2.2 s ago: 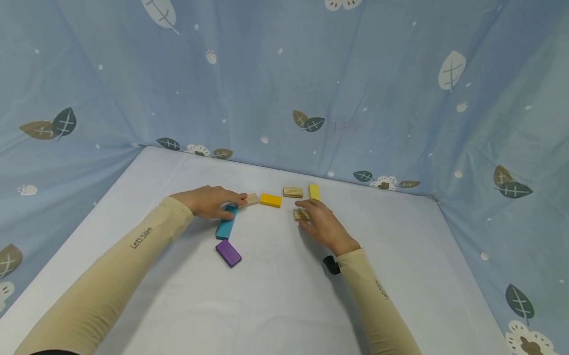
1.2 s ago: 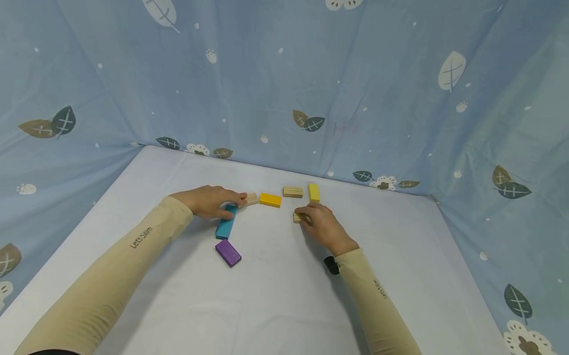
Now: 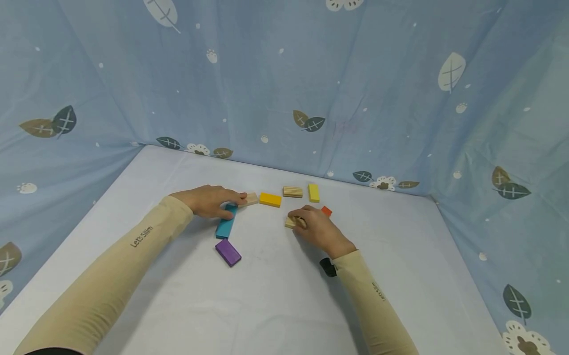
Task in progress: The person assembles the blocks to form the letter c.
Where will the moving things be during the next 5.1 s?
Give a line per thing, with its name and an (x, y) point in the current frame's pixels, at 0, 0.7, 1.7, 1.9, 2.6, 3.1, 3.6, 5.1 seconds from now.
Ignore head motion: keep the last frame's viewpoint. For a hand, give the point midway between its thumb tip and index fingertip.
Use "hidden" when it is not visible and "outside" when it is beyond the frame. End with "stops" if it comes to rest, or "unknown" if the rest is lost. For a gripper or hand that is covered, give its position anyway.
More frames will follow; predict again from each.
plain wooden block: (293, 223) (283, 225) (267, 239) (266, 241) (258, 253) (254, 258) (253, 263) (249, 264)
right hand: (289, 225) (278, 227) (261, 244) (260, 245) (251, 256) (247, 262) (245, 268) (242, 267)

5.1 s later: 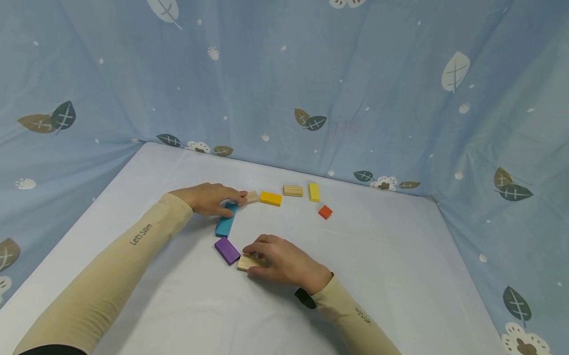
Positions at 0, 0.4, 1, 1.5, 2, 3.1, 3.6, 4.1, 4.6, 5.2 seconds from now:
striped wooden block: (293, 190) (293, 190) (293, 190) (293, 190) (293, 190) (290, 192) (289, 195) (290, 197) (291, 200) (289, 205)
right hand: (242, 266) (250, 249) (277, 216) (285, 205) (289, 196) (287, 195) (288, 196) (289, 197) (290, 199) (285, 207)

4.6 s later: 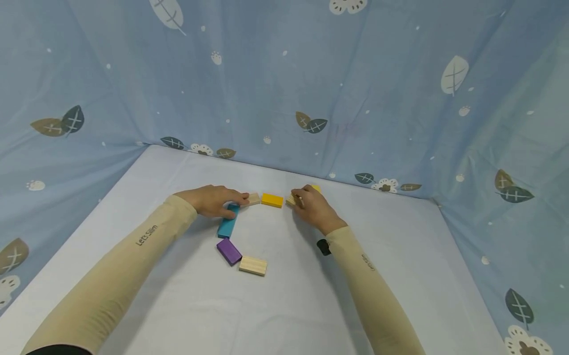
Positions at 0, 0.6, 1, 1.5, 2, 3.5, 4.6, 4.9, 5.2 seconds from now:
light yellow block: (317, 188) (317, 188) (317, 188) (317, 188) (317, 188) (314, 192) (314, 196) stops
right hand: (291, 201) (287, 208) (287, 208) (286, 208) (286, 208) (309, 192) (308, 195) (307, 197) (306, 200)

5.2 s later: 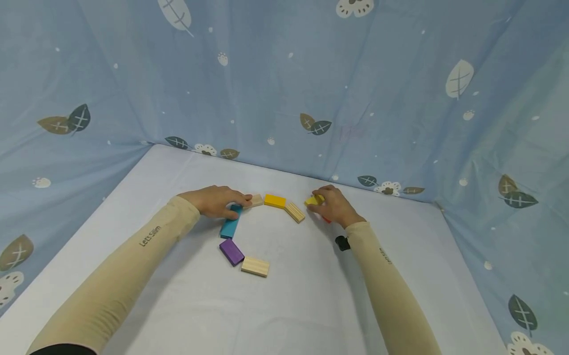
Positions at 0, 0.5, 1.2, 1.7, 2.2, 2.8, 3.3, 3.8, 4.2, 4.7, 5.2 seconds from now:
light yellow block: (314, 200) (314, 201) (316, 199) (315, 209) (309, 228) (293, 246) (285, 258) (283, 261) stops
right hand: (309, 201) (309, 203) (311, 202) (310, 213) (305, 233) (288, 251) (279, 264) (276, 268) stops

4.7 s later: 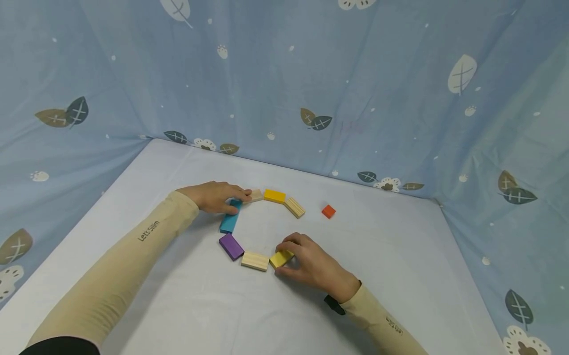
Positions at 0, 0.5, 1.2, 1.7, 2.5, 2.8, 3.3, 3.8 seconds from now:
right hand: (274, 265) (274, 265) (273, 267) (273, 268) (273, 269) (273, 265) (296, 235) (321, 218)

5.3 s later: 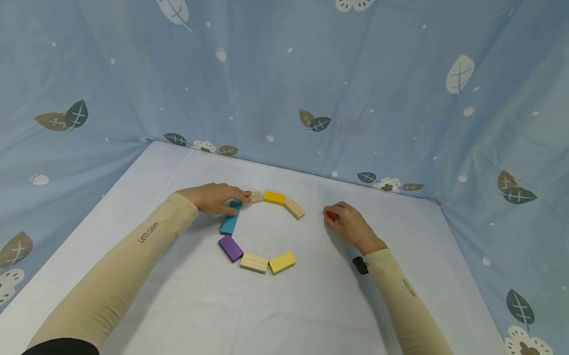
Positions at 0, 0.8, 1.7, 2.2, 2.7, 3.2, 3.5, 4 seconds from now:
small red block: (331, 215) (328, 218) (312, 230) (300, 240) (296, 246) stops
right hand: (323, 217) (326, 220) (310, 232) (298, 243) (294, 249) (293, 252) stops

